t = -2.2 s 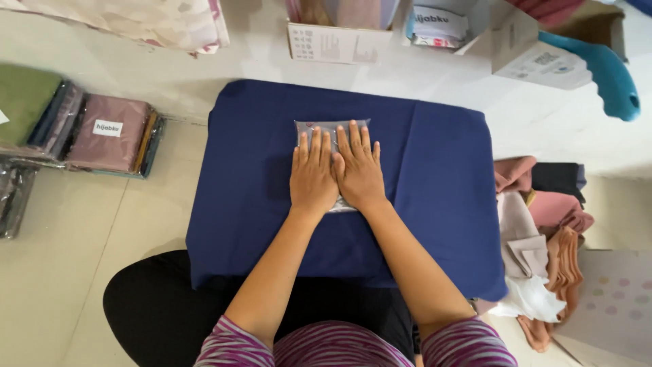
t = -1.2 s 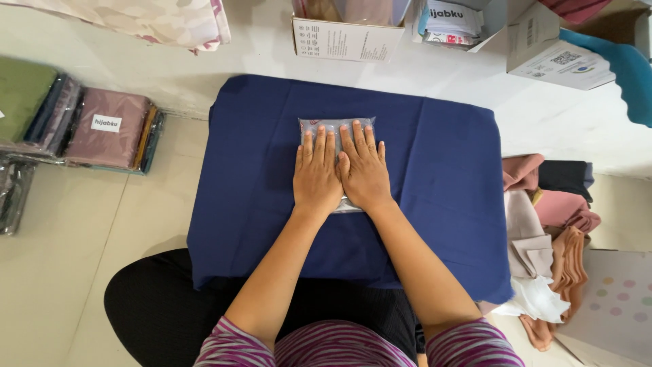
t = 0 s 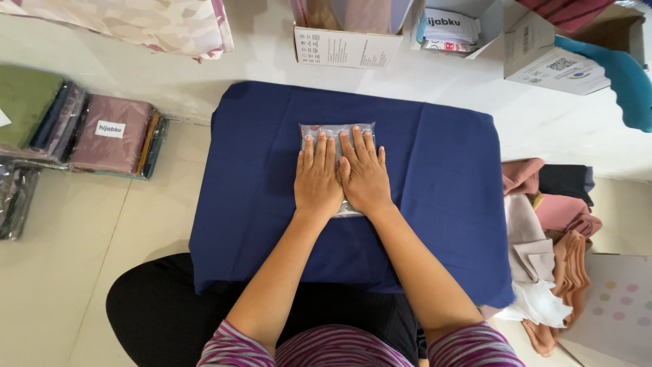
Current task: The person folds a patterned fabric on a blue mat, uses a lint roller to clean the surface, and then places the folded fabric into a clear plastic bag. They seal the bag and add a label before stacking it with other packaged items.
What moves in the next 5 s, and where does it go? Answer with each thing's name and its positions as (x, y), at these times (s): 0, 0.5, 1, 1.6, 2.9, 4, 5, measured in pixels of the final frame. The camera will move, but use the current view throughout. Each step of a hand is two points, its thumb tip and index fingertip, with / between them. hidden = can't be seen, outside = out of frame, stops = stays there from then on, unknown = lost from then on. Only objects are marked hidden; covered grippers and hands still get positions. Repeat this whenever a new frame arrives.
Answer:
grey floral fabric in clear plastic bag: (338, 169) (338, 169) (338, 169) (338, 169) (337, 178) (342, 196) (336, 194)
left hand: (343, 164)/(331, 139) (343, 165)/(331, 139) (341, 165)/(331, 138) (336, 165)/(328, 138) (327, 169)/(324, 150) (321, 160)/(307, 153) (337, 174)/(330, 148)
right hand: (343, 160)/(342, 134) (343, 160)/(342, 135) (341, 160)/(342, 134) (337, 158)/(335, 131) (347, 225)/(346, 203) (369, 168)/(386, 141) (341, 175)/(341, 149)

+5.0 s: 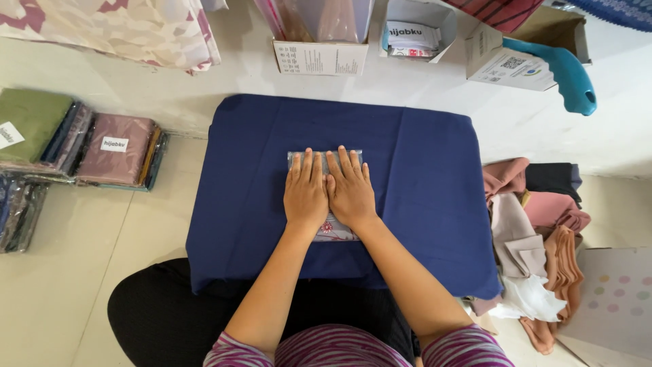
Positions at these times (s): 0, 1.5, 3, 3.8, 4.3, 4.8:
grey floral fabric in clear plastic bag: (325, 196) (329, 197) (190, 152) (149, 150) (152, 149) (145, 144)
left hand: (325, 177)/(319, 153) (314, 174)/(306, 156) (121, 219)/(139, 206) (132, 188)/(135, 185) (140, 172)/(130, 177) (131, 168)/(119, 169)
right hand: (329, 178)/(329, 154) (349, 197)/(367, 160) (193, 147)/(206, 136) (168, 149)/(180, 136) (171, 149)/(193, 136) (165, 145)/(185, 136)

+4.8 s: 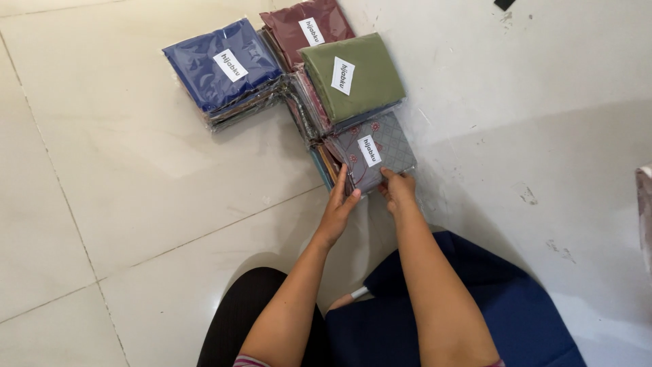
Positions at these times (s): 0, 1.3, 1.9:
left hand: (362, 188)/(347, 161) (356, 182)/(352, 159) (360, 185)/(361, 162)

